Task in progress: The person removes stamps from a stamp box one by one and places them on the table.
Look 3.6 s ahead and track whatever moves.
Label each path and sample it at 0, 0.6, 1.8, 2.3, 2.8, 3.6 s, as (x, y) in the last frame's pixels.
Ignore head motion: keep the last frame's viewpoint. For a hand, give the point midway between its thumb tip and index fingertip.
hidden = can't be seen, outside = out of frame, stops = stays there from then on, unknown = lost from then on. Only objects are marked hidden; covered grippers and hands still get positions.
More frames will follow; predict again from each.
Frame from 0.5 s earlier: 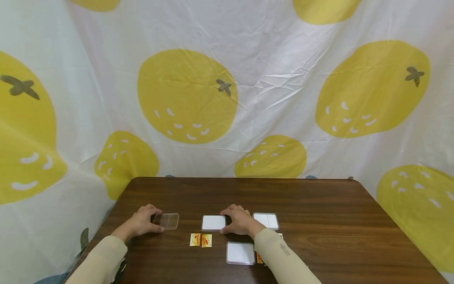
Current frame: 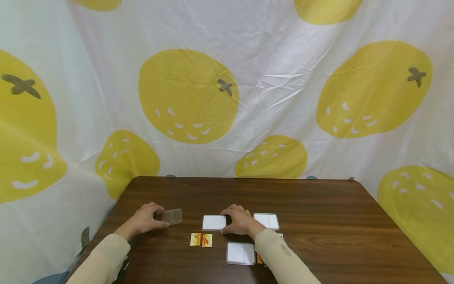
clear plastic box lid: (170, 217) (182, 213) (212, 216) (213, 217) (214, 219) (214, 222)
left hand: (172, 214) (184, 210) (211, 213) (211, 214) (211, 216) (213, 217)

